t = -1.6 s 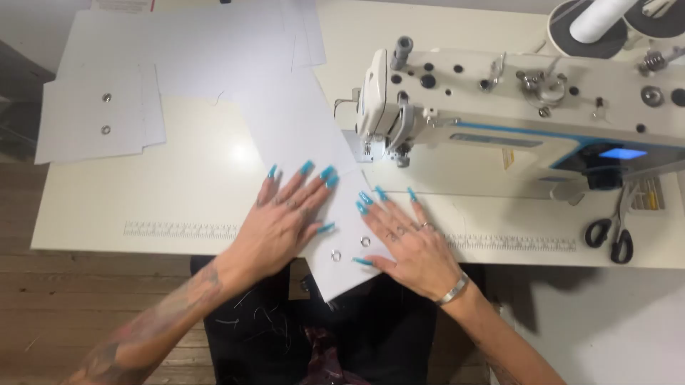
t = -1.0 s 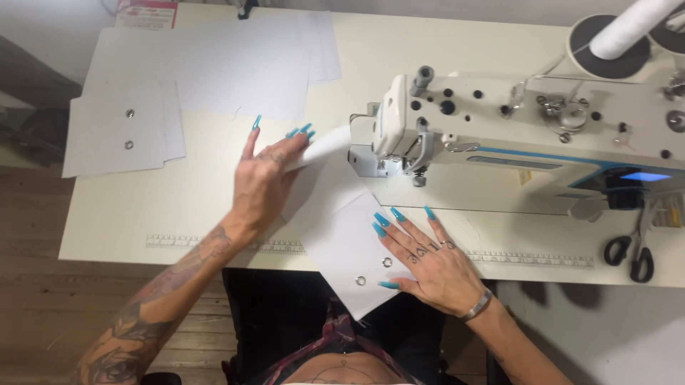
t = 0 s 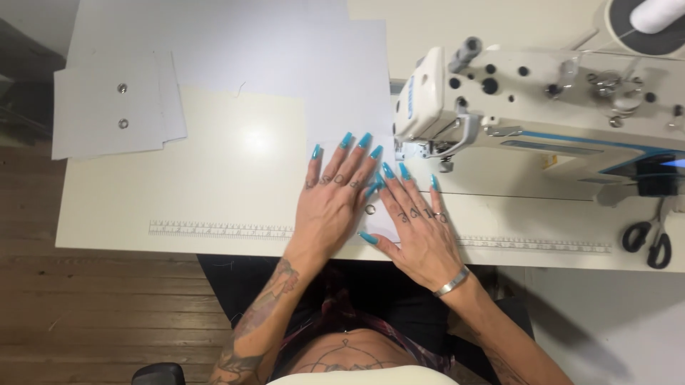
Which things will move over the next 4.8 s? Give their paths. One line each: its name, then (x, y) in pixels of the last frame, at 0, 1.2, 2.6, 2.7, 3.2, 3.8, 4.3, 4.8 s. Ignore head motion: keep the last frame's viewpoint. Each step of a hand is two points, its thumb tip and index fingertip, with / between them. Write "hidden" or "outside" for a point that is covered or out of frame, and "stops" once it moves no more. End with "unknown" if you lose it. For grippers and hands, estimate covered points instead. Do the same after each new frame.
long white fabric strip with two eyelets: (348, 128) (354, 130) (355, 129) (355, 128) (354, 135) (350, 176) (346, 172) (358, 169)
left hand: (374, 185)/(379, 150) (373, 186)/(380, 152) (371, 188)/(380, 155) (371, 188)/(380, 156) (374, 194)/(380, 160) (371, 222)/(378, 182) (373, 231)/(379, 188) (382, 225)/(385, 181)
right hand: (366, 237)/(379, 188) (378, 239)/(389, 199) (377, 244)/(387, 206) (377, 244)/(388, 206) (383, 256)/(384, 211) (393, 279)/(384, 247) (377, 316)/(385, 275) (371, 306)/(388, 271)

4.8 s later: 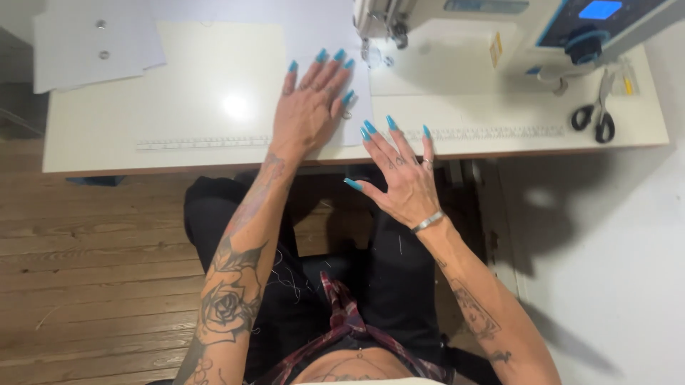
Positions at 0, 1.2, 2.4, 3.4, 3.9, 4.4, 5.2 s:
long white fabric strip with two eyelets: (326, 43) (317, 25) outside outside outside outside outside
left hand: (354, 94)/(353, 60) (344, 73)/(346, 41) (347, 59)/(348, 34) (343, 36)/(348, 7) (343, 24)/outside outside (332, 48)/(341, 6)
right hand: (354, 180)/(365, 141) (348, 161)/(359, 116) (346, 126)/(357, 87) (346, 146)/(359, 96) (345, 148)/(359, 99) (346, 159)/(361, 102) (413, 153)/(411, 132)

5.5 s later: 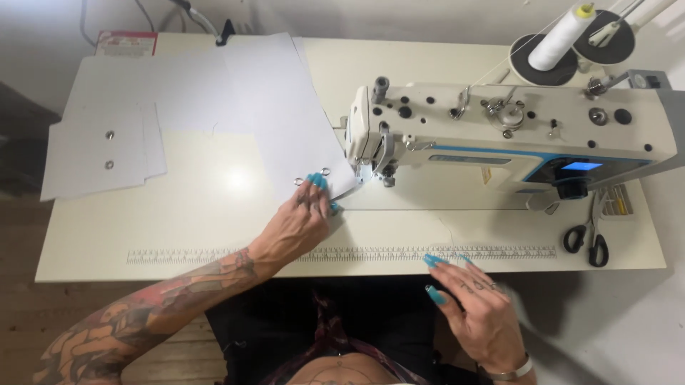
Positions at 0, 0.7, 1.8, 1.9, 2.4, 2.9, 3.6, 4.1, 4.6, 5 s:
long white fabric strip with two eyelets: (289, 118) (259, 197) (207, 283) (208, 280) (172, 306) (174, 288) (166, 287) (181, 282) (193, 292) (195, 300)
black-handled scissors: (590, 227) (590, 227) (590, 227) (594, 239) (593, 243) (297, 293) (276, 248) (316, 280) (305, 251) (293, 232)
left hand: (323, 208)/(326, 186) (340, 234)/(294, 191) (252, 312)/(274, 273) (251, 308)/(275, 269) (210, 323)/(236, 290) (219, 308)/(236, 279) (216, 307)/(229, 278) (216, 296)/(225, 269) (216, 309)/(222, 280) (219, 315)/(221, 293)
right hand: (432, 292)/(430, 270) (427, 285)/(430, 267) (597, 257)/(616, 249) (599, 260)/(616, 252) (602, 267)/(619, 259) (317, 305)/(321, 332) (288, 260)/(298, 281) (337, 307)/(340, 317) (295, 267)/(310, 248) (277, 259)/(308, 239)

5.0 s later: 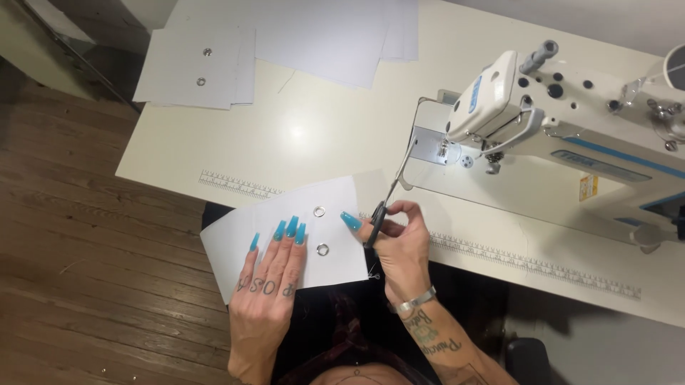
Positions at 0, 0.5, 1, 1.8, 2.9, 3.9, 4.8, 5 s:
long white fabric strip with two eyelets: (273, 241) (263, 228) (271, 223) (269, 225) (269, 224) (273, 130) (320, 161) (324, 160)
black-handled scissors: (387, 200) (466, 236) (379, 299) (363, 274) (395, 257) (422, 286) (396, 296) (406, 291)
left hand: (291, 262)/(300, 240) (267, 258)/(275, 233) (284, 247)/(293, 226) (283, 248)/(295, 225) (281, 248)/(292, 226) (252, 221)/(266, 220) (345, 194)/(352, 157) (363, 193)/(358, 145)
right hand: (354, 223)/(389, 212) (431, 253)/(471, 239) (371, 323)/(381, 329) (349, 292)/(368, 299) (391, 270)/(383, 283) (414, 314)/(403, 293) (384, 317)/(393, 317) (394, 317)/(399, 312)

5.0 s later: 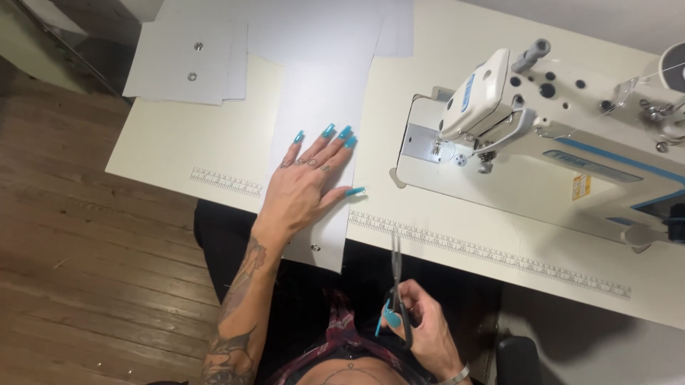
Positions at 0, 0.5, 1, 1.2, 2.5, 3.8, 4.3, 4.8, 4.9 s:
long white fabric strip with two eyelets: (316, 155) (326, 160) (333, 155) (332, 155) (321, 166) stops
black-handled scissors: (397, 287) (349, 190) (383, 311) (416, 280) (396, 209) (392, 212) (418, 248) (435, 267) (436, 270)
left hand: (354, 189)/(350, 141) (315, 190)/(324, 165) (317, 164)/(327, 161) (321, 140)/(323, 128) (302, 230)/(283, 226) outside (210, 324)/(211, 310) (243, 314)/(223, 289) (277, 338)/(264, 337)
right hand: (384, 312)/(391, 307) (331, 217)/(341, 187) (375, 331)/(375, 309) (435, 307)/(422, 299) (409, 231)/(430, 201) (407, 240)/(418, 205) (441, 255)/(445, 232) (454, 278)/(454, 262) (452, 281)/(454, 264)

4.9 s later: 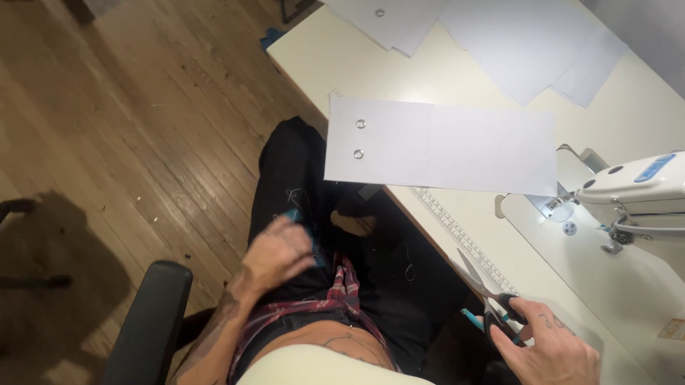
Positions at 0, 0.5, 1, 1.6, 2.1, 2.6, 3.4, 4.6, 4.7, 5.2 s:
long white fabric strip with two eyelets: (441, 145) (441, 145) (441, 145) (453, 150) (124, 176) hidden hidden hidden hidden hidden
black-handled scissors: (491, 297) (496, 305) (499, 320) (587, 363) (584, 319) (550, 291) (563, 293) outside outside outside
plain white fabric sheet: (512, 45) (512, 45) (512, 45) (512, 45) (512, 45) (512, 45) (512, 45) (512, 45) (512, 45) (526, 24)
left hand: (317, 260)/(307, 251) (325, 269)/(302, 272) (298, 252)/(310, 255) (350, 158)/(406, 168) (145, 104)/(205, 90) (64, 28)/(90, 23) (53, 94)/(69, 89) (545, 104)/(564, 76) (541, 94)/(554, 85) (565, 77)/(562, 69)
right hand: (500, 317)/(514, 304) (501, 323)/(522, 312) (505, 343)/(525, 332) outside/(619, 382) (577, 346)/(605, 338) (550, 316)/(567, 308) (558, 318)/(574, 310) outside outside outside

